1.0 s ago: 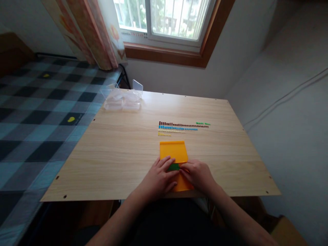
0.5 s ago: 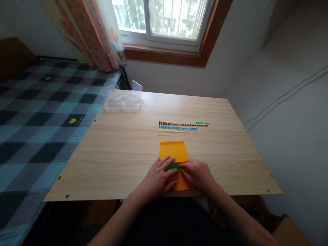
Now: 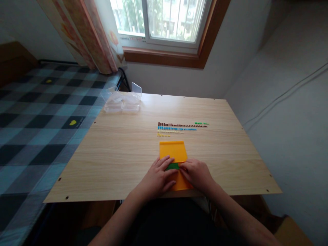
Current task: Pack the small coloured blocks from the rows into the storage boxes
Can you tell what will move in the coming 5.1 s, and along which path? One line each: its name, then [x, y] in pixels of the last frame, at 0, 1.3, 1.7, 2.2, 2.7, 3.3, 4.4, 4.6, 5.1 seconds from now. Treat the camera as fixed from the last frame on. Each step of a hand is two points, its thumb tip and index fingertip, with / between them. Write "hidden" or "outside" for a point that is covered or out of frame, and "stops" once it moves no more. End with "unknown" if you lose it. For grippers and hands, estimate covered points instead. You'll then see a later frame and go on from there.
small green block: hidden hidden hidden hidden hidden [194, 124] [183, 175] [182, 173] [181, 165]
left hand: [174, 182]/[178, 171] [174, 181]/[179, 173] [170, 177]/[176, 171] [144, 153]/[147, 153] [145, 153]/[148, 153] [147, 154]/[151, 155] [165, 166]/[167, 163] stops
right hand: [182, 168]/[181, 170] [183, 169]/[182, 171] [199, 143]/[197, 144] [197, 121]/[196, 121] [192, 121]/[192, 122] [194, 125]/[193, 126] [186, 175]/[185, 180] [186, 173]/[184, 177] [186, 169]/[181, 169]

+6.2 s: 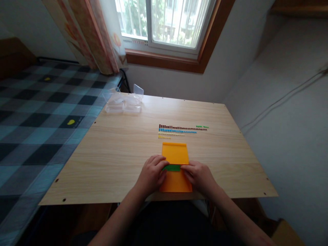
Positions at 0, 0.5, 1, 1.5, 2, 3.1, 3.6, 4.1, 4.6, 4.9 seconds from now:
small green block: hidden hidden hidden hidden hidden hidden hidden [188, 150] [180, 170] [182, 174]
left hand: [164, 170]/[170, 166] [163, 170]/[169, 166] [164, 169]/[169, 165] [163, 170]/[169, 165] [164, 170]/[169, 165] [157, 161]/[161, 160] [155, 161]/[159, 161] [156, 161]/[160, 162] [171, 175]/[177, 172] [173, 177]/[179, 171]
right hand: [184, 171]/[180, 170] [185, 171]/[180, 170] [185, 170]/[179, 170] [184, 169]/[180, 170] [184, 170]/[180, 170] [200, 125]/[198, 125] [195, 125]/[195, 125] [189, 149]/[188, 153] [184, 174]/[181, 175] [186, 177]/[183, 177]

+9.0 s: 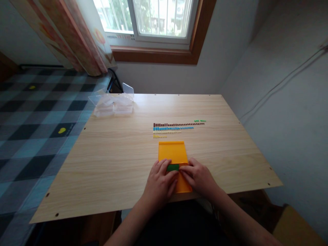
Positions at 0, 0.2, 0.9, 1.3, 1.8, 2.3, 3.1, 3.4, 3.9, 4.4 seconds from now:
left hand: [175, 180]/[178, 173] [175, 180]/[178, 172] [174, 177]/[179, 173] [170, 177]/[174, 170] [126, 131]/[131, 138] [127, 132]/[131, 138] [133, 131]/[133, 139] [134, 128]/[134, 136] [130, 123]/[131, 131] [131, 123]/[131, 130]
right hand: [183, 171]/[179, 171] [183, 172]/[179, 171] [185, 172]/[182, 172] [207, 131]/[204, 130] [208, 117]/[203, 113] [200, 119]/[199, 119] [208, 115]/[205, 113] [203, 116]/[201, 113] [197, 120]/[196, 118] [196, 119]/[197, 118]

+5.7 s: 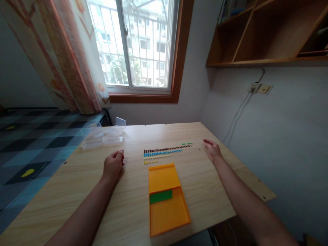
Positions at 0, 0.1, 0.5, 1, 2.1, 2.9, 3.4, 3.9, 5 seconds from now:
small green block: [199, 149] [199, 149] [200, 148] [198, 154] [178, 205] [177, 196] [175, 196] [172, 194] [172, 194]
left hand: [124, 150]/[122, 159] [124, 150]/[122, 159] [126, 151]/[125, 159] [134, 154]/[130, 163] [157, 189]/[160, 186] [156, 189]/[161, 186] [156, 188]/[161, 186] [156, 175]/[155, 178] [150, 165]/[147, 173]
right hand: [202, 141]/[202, 141] [203, 143]/[203, 143] [200, 149]/[199, 150] [199, 156]/[198, 157] [184, 204]/[182, 208] [181, 197]/[178, 199] [179, 197]/[175, 199] [202, 145]/[201, 144] [196, 143]/[193, 142]

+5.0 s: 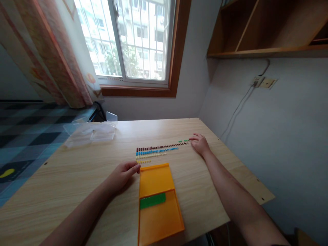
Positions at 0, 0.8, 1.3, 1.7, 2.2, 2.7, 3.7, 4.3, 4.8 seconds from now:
small green block: [188, 140] [193, 140] [194, 139] [181, 187] [171, 205] [170, 203] [170, 202] [171, 201] [168, 198]
left hand: [141, 167]/[137, 175] [141, 168]/[139, 175] [141, 169]/[140, 176] [148, 180]/[151, 179] [150, 189]/[154, 185] stops
right hand: [192, 141]/[189, 139] [192, 138]/[194, 137] [193, 136]/[195, 137] [184, 185]/[181, 188] [175, 206]/[171, 210] [175, 206]/[172, 208] [174, 204]/[173, 208] [174, 203]/[174, 207] [173, 202]/[170, 206]

